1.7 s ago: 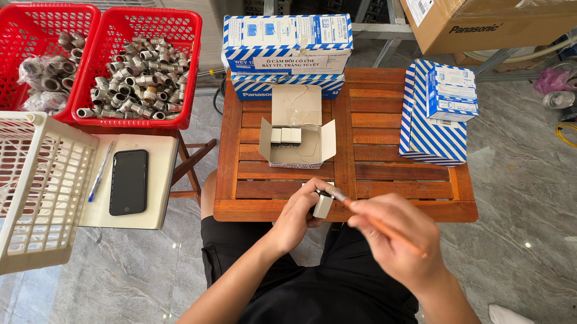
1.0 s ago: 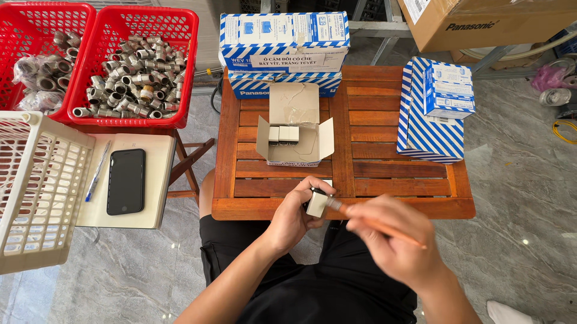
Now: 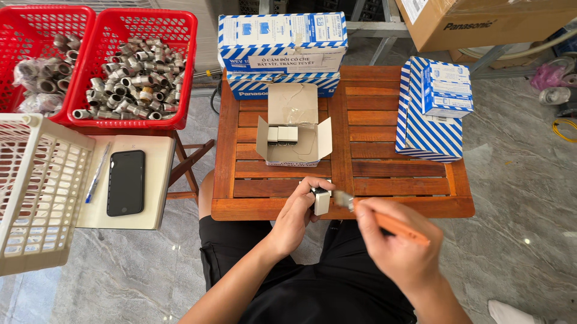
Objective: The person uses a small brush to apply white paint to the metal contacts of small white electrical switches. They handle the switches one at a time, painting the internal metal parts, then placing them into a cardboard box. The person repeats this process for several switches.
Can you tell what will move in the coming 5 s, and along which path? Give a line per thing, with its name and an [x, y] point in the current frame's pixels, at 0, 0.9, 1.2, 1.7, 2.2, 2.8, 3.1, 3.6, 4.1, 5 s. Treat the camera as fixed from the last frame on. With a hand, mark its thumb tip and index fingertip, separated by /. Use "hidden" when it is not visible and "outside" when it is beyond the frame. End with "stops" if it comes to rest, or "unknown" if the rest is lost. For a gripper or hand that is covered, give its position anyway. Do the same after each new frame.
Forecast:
paintbrush with orange handle: [380, 219] [381, 235] [362, 235] [374, 222] [368, 218] [352, 229] [356, 219] [343, 232] [380, 225] [363, 228]
small white and black electrical switch: [321, 202] [314, 199] [322, 203] [319, 202] [318, 202] [319, 195] [315, 198] [313, 194] [312, 194] [315, 205]
left hand: [310, 196]/[332, 191] [306, 180]/[327, 184] [310, 182]/[339, 184] [307, 181]/[336, 181] [307, 179]/[335, 184] [303, 181]/[323, 179] [300, 181]/[320, 179] [298, 179]/[319, 175] [304, 179]/[321, 170] [308, 182]/[329, 184]
right hand: [361, 203]/[365, 201] [359, 234]/[359, 221] [339, 239]/[340, 228] [350, 222]/[346, 213] [349, 214]/[349, 204] [333, 217]/[332, 216] [341, 205]/[343, 198] [325, 223]/[326, 218] [362, 215]/[361, 214] [336, 231]/[335, 221]

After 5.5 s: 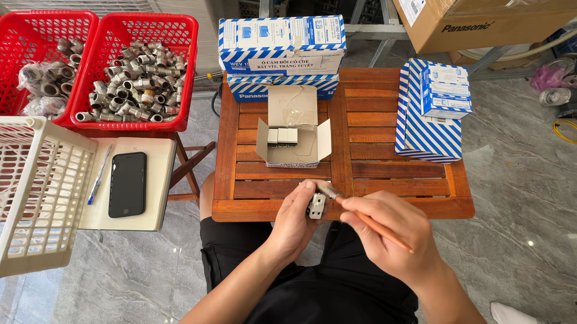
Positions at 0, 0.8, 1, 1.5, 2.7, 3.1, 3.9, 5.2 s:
paintbrush with orange handle: [365, 219] [370, 215] [367, 226] [357, 232] [344, 248] [347, 247] [360, 226] [396, 217]
left hand: [311, 183]/[328, 187] [305, 184]/[322, 186] [305, 183]/[322, 184] [303, 181]/[321, 182] [304, 182]/[325, 193] [303, 179]/[324, 189] [304, 184]/[325, 186] [292, 175]/[321, 177]
right hand: [340, 218]/[340, 210] [347, 208]/[346, 204] [347, 208]/[346, 205] [336, 225]/[336, 223] [322, 242]/[320, 231] [328, 239]/[327, 230] [341, 210]/[342, 207] [377, 204]/[376, 203]

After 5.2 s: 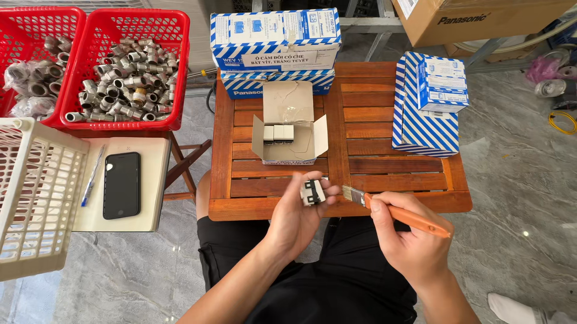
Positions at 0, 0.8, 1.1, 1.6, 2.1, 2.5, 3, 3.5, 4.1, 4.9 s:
paintbrush with orange handle: [395, 212] [398, 235] [390, 224] [382, 234] [388, 227] [378, 235] [402, 210] [382, 224] [378, 238] [413, 236]
small white and black electrical switch: [313, 193] [333, 199] [335, 202] [331, 197] [332, 198] [334, 200] [332, 198] [327, 197] [330, 194] [337, 200]
left hand: [289, 172]/[319, 174] [341, 210]/[340, 185] [343, 212]/[340, 188] [338, 208]/[339, 180] [336, 206]/[341, 183] [331, 207]/[342, 185] [340, 207]/[340, 183] [338, 205]/[336, 180] [341, 204]/[337, 180] [335, 218]/[331, 189]
right hand: [376, 199]/[374, 199] [374, 230]/[374, 222] [366, 214]/[365, 207] [360, 227]/[358, 214] [358, 230]/[359, 222] [354, 236]/[352, 230] [376, 197]/[378, 198] [363, 206]/[363, 202] [353, 230]/[352, 227] [385, 238]/[383, 228]

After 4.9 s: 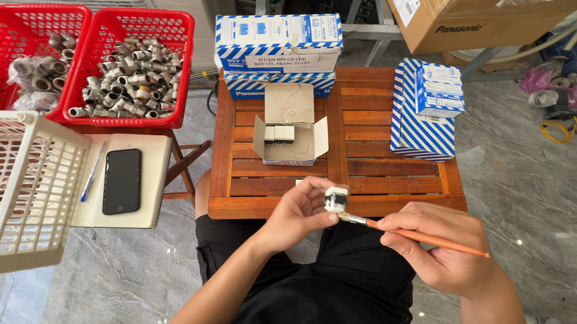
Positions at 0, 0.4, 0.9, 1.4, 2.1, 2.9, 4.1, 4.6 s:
paintbrush with orange handle: [410, 234] [403, 218] [395, 232] [403, 227] [389, 228] [391, 206] [402, 210] [415, 220]
small white and black electrical switch: [336, 200] [341, 206] [336, 203] [334, 199] [333, 198] [338, 202] [307, 138] [298, 134]
left hand: [334, 217]/[331, 189] [340, 221]/[344, 195] [336, 217]/[339, 192] [334, 212]/[333, 190] [335, 212]/[332, 193] [340, 215]/[336, 190] [308, 150]/[307, 129] [297, 142]/[294, 132]
right hand: [383, 236]/[381, 226] [376, 215]/[377, 205] [367, 229]/[364, 217] [370, 231]/[368, 228] [366, 214]/[365, 213] [367, 208]/[373, 227] [361, 215]/[396, 224] [375, 221]/[408, 232]

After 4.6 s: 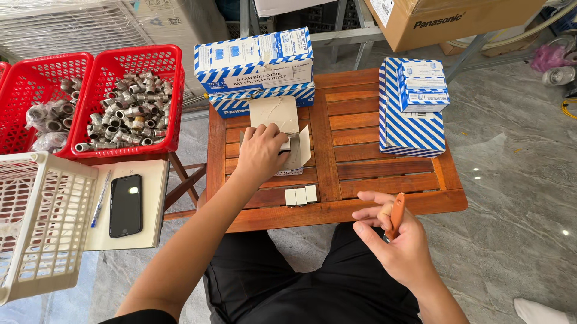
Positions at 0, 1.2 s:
paintbrush with orange handle: [395, 220] [383, 235]
left hand: [286, 152]/[281, 142] [291, 211]/[279, 195]
right hand: [357, 225]/[389, 233] [383, 223]/[365, 231]

